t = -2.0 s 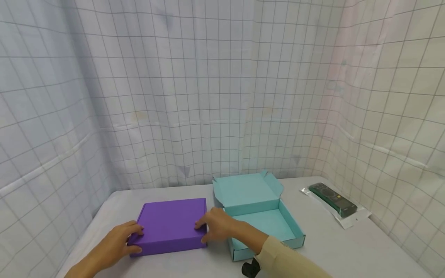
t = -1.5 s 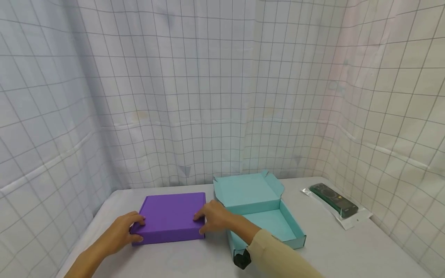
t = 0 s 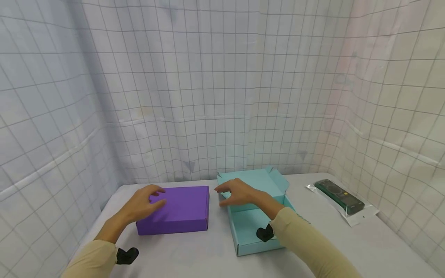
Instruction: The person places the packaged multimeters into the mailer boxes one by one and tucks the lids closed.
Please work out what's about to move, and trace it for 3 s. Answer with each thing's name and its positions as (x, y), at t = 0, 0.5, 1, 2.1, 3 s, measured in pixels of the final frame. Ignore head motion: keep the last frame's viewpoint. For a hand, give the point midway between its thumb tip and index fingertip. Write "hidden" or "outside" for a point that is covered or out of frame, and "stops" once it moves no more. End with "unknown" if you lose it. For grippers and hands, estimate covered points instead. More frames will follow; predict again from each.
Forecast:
left hand: (159, 197) (171, 187) (185, 182) (209, 193) (222, 212)
right hand: (210, 197) (225, 187) (244, 181) (284, 174) (316, 180)

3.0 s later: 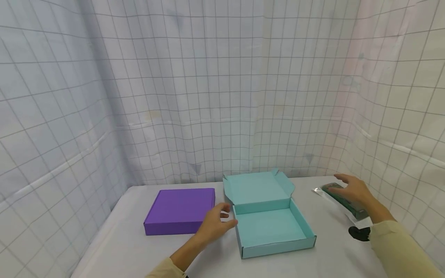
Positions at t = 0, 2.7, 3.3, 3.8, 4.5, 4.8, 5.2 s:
multimeter in plastic bag: (346, 201) (343, 188) (337, 175) (326, 171) (310, 174) (302, 175) (295, 179)
left hand: (228, 214) (233, 225) stops
right hand: (323, 182) (348, 191) (341, 181) (328, 176) (311, 178) (305, 178) (297, 181)

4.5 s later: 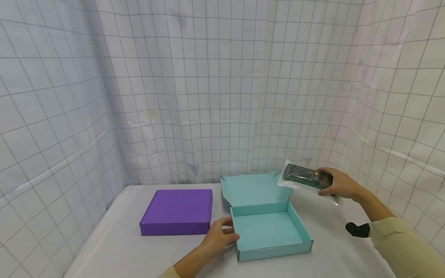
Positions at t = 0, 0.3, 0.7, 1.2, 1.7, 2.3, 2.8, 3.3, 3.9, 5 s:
multimeter in plastic bag: (308, 178) (300, 178) (293, 182) (285, 187) (278, 196) (271, 212) (266, 220) (263, 225) stops
right hand: (309, 181) (303, 182) (295, 184) (287, 189) (279, 196) (272, 210) (267, 218) (263, 223) (263, 228) (267, 212)

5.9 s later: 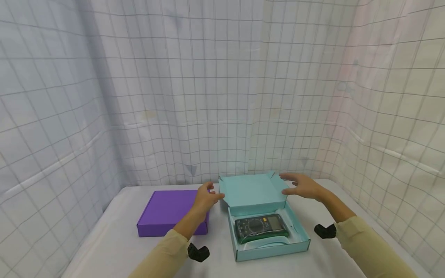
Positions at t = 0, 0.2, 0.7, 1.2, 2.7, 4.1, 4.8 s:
left hand: (211, 189) (208, 187) (211, 184) (217, 188) (222, 188) (224, 190) (225, 194)
right hand: (273, 184) (275, 180) (280, 180) (275, 183) (275, 182) (276, 188) (279, 190)

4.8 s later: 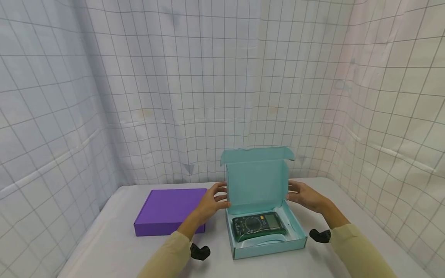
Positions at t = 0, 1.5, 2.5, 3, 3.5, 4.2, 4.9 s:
teal mailer box: (261, 207) (265, 216) (266, 224) (266, 226) stops
left hand: (223, 192) (223, 207) (223, 203) (223, 209) (223, 212) (225, 217) (226, 221)
right hand: (276, 189) (280, 199) (294, 201) (292, 203) (291, 207) (291, 211) (289, 216)

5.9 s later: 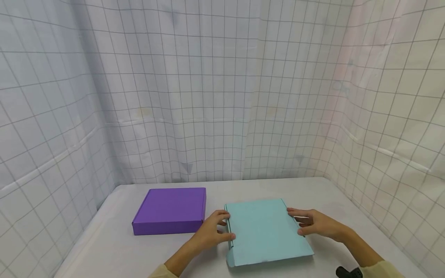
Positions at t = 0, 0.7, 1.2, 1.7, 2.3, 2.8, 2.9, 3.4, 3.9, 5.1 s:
left hand: (227, 225) (226, 225) (225, 226) (223, 248) (225, 257) (224, 255) (224, 254) (223, 255) (224, 255) (243, 245)
right hand: (285, 219) (275, 226) (269, 237) (269, 238) unknown

